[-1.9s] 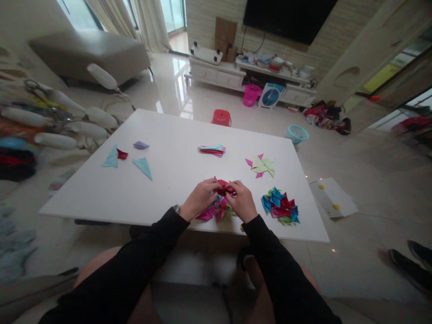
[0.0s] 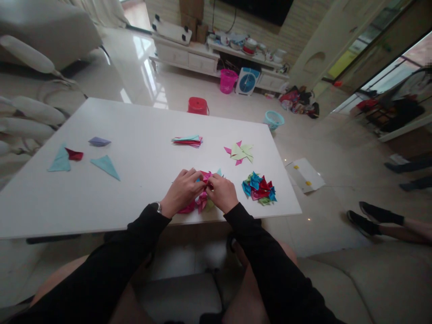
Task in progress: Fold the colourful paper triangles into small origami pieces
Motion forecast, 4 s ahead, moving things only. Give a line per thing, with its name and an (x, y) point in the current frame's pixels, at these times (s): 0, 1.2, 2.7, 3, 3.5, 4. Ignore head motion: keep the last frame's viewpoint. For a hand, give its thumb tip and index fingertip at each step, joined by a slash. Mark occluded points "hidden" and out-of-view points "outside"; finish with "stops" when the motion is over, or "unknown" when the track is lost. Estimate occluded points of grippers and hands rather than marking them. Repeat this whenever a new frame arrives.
dark red origami piece: (206, 183) (262, 184) hidden hidden hidden hidden
light blue paper airplane: (106, 166) (106, 166) (118, 162) (125, 161) (128, 155) (192, 147)
left hand: (205, 186)/(204, 187) (198, 182)/(203, 179) (135, 178)/(130, 178) (137, 176)/(132, 170) (120, 167)/(122, 163) (178, 166)/(179, 162)
right hand: (208, 185)/(208, 187) (264, 186)/(264, 185) (236, 179)/(237, 181) (234, 179)/(235, 181) (234, 179)/(234, 181) (204, 177)/(204, 176)

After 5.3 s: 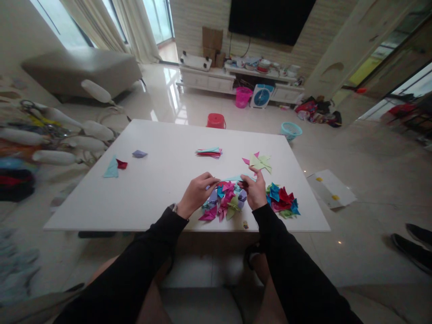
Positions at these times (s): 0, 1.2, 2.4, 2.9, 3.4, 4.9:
light blue paper airplane: (231, 179) (226, 178) (230, 172) (215, 158) hidden (211, 151)
left hand: (218, 184)/(222, 184) (210, 182)/(208, 182) (222, 183)/(219, 182) (201, 168)/(198, 166) unknown
right hand: (241, 175)/(248, 169) (232, 178)/(235, 180) (225, 179)/(228, 181) (229, 183)/(232, 179) (232, 184)/(233, 184) (220, 191)/(222, 194)

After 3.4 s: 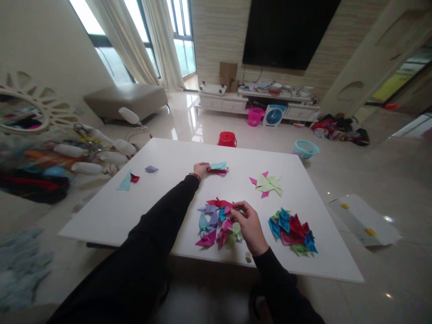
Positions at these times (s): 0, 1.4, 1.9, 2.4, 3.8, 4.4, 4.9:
light blue paper airplane: (125, 183) hidden (123, 180) (145, 166) (209, 217) stops
right hand: (230, 210)/(232, 209) (216, 216)/(219, 219) (214, 217)/(216, 220) (219, 213)/(221, 217) (220, 205)/(225, 202) (218, 208)/(222, 202) (219, 209)/(221, 201)

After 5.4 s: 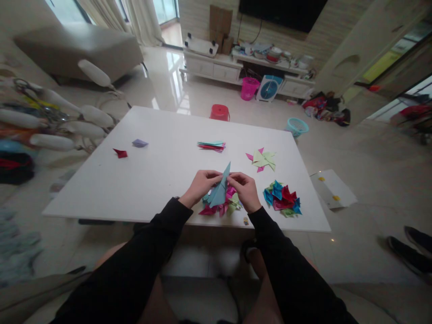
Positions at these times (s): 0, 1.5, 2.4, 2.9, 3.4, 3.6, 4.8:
light blue paper airplane: (220, 190) (218, 141) (215, 143) stops
lavender origami piece: (140, 143) (140, 143) (140, 143) (138, 145) (176, 154) (224, 181) (224, 184)
left hand: (226, 177)/(226, 179) (193, 162)/(192, 158) (162, 153)/(165, 149) (125, 146)/(125, 141) (153, 153)/(154, 150) (195, 176)/(198, 171) (222, 185)/(222, 184)
right hand: (227, 178)/(228, 179) (213, 137)/(214, 138) (175, 139)/(175, 137) (136, 146)/(135, 141) (188, 163)/(186, 160) (227, 188)/(223, 187) (231, 189)/(230, 183)

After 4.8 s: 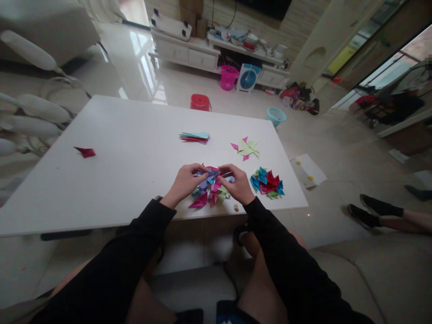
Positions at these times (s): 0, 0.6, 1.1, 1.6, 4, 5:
dark red origami piece: (86, 152) (86, 152) (86, 152) (86, 152) (86, 152) (214, 174)
left hand: (210, 174)/(210, 174) (212, 176)/(214, 176) (213, 180)/(214, 172) (218, 183)/(216, 174) (107, 153)/(101, 156) (209, 182)/(216, 181)
right hand: (219, 177)/(218, 172) (216, 178)/(214, 177) (217, 178)/(214, 180) (219, 180)/(217, 182) (239, 180)/(241, 180) (227, 179)/(222, 168)

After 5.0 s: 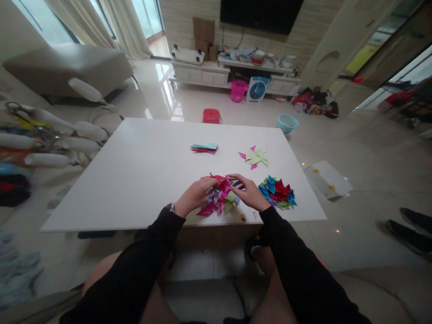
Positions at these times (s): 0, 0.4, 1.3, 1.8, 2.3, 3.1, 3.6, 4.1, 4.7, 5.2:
dark red origami piece: (221, 182) (217, 177) (221, 178) (223, 179) (223, 181) (222, 181) (222, 183) (225, 185) (229, 182) (230, 183)
left hand: (214, 190)/(220, 189) (212, 187)/(222, 185) (223, 183)/(224, 178) (224, 184)/(224, 179) (223, 188)/(226, 182) (223, 184)/(222, 180) (222, 185)/(220, 181) (223, 186)/(220, 182) (226, 188)/(227, 182) (225, 188)/(226, 182)
right hand: (231, 187)/(226, 177) (226, 184)/(222, 183) (227, 181)/(226, 180) (227, 185)/(224, 181) (225, 187)/(223, 186) (227, 183)/(228, 186) stops

